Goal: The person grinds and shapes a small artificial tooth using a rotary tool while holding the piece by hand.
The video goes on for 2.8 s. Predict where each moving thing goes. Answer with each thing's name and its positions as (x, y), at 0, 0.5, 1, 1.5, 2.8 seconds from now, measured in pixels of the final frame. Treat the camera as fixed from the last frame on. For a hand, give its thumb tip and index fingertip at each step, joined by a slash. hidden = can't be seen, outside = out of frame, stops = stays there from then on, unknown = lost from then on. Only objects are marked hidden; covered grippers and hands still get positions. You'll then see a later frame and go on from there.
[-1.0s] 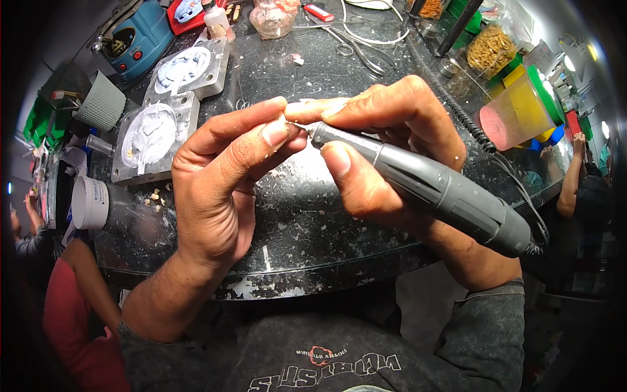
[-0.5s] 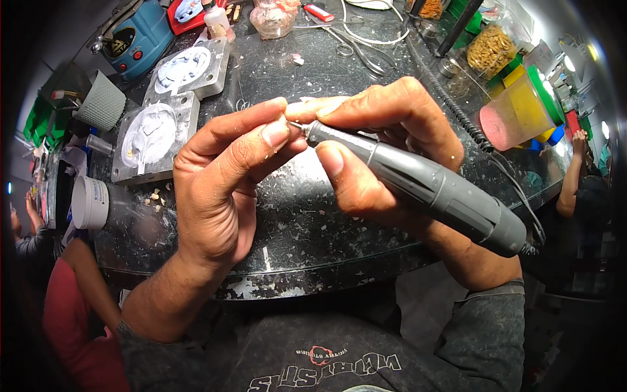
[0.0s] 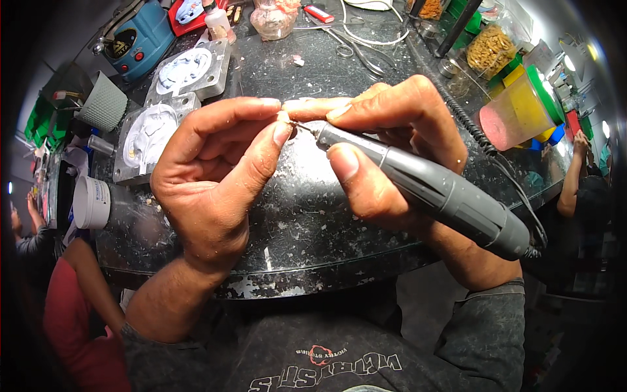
left hand: (270, 138)/(263, 98) (276, 140)/(265, 112) (267, 134)/(268, 90) (246, 125)/(270, 92) (253, 134)/(267, 99)
right hand: (338, 149)/(352, 110) (331, 146)/(344, 111) (340, 151)/(354, 109) (328, 160)/(350, 112) (302, 153)/(328, 111)

